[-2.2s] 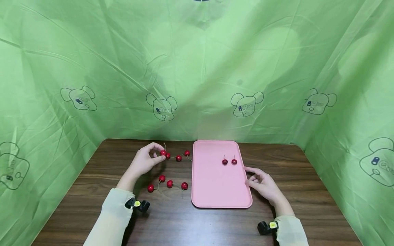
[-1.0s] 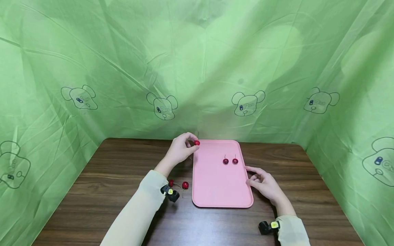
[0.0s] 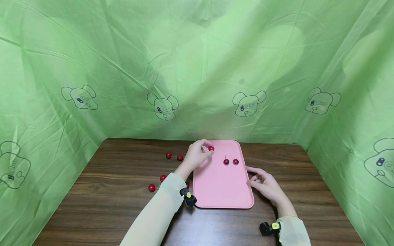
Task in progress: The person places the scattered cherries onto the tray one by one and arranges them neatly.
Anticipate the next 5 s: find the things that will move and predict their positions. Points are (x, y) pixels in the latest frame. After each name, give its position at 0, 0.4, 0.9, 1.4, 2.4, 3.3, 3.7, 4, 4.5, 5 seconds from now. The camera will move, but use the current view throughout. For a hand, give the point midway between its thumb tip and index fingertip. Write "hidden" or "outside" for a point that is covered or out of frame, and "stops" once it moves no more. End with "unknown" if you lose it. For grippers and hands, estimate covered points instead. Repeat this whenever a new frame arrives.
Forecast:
red cherry: (211, 148) (215, 154) (216, 157) (217, 159) stops
left hand: (212, 150) (215, 155) (216, 159) (217, 160) (218, 161) (217, 162) (216, 161) (213, 157) (200, 148) (182, 145)

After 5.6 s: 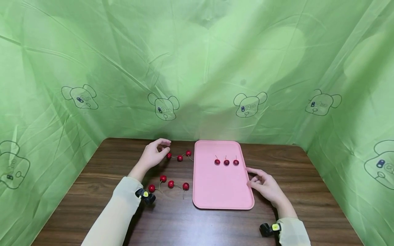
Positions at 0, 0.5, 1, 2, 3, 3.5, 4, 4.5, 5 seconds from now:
red cherry: (169, 155) (169, 155) (169, 155) (168, 160) (168, 161) (166, 159) (168, 153) (179, 147) (193, 147)
left hand: (168, 146) (168, 150) (170, 155) (167, 161) (166, 162) (165, 161) (167, 155) (179, 149) (193, 148)

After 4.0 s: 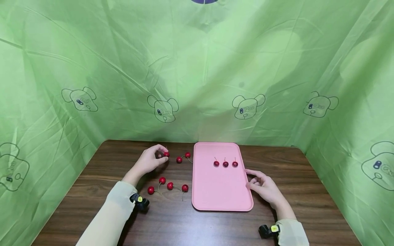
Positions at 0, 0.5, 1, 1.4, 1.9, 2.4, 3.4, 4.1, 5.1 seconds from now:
red cherry: (167, 154) (178, 149) (192, 148) (199, 151) (203, 157) (204, 160) stops
left hand: (166, 156) (178, 151) (192, 150) (199, 153) (202, 159) (204, 163) (205, 165) (202, 154) (172, 153)

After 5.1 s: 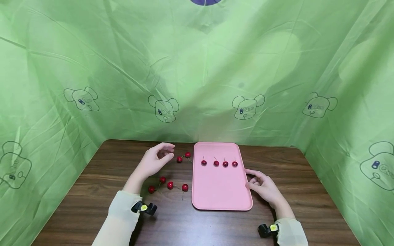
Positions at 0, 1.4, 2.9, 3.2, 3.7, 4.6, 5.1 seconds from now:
red cherry: (179, 160) (179, 160) (179, 160) (179, 160) (177, 155) (219, 161) (234, 170)
left hand: (172, 152) (177, 156) (178, 162) (178, 161) (176, 156) (220, 163) (235, 172)

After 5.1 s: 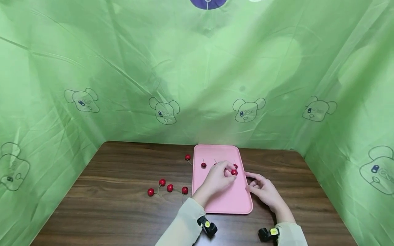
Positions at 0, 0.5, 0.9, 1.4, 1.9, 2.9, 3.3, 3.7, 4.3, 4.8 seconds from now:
red cherry: (234, 172) (237, 177) (237, 181) stops
left hand: (235, 175) (237, 180) (238, 184) (238, 185) (238, 185) (231, 180) (209, 172) (179, 163) (158, 167) (151, 179)

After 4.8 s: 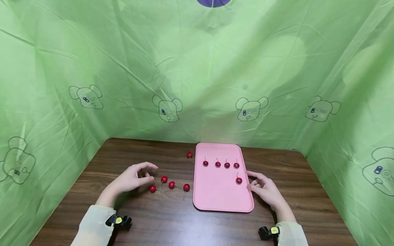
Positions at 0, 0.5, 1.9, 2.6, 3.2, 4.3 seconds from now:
red cherry: (153, 189) (153, 189) (151, 187) (164, 167) (186, 155) (221, 163)
left hand: (153, 175) (151, 188) (150, 189) (163, 170) (186, 158) (222, 165)

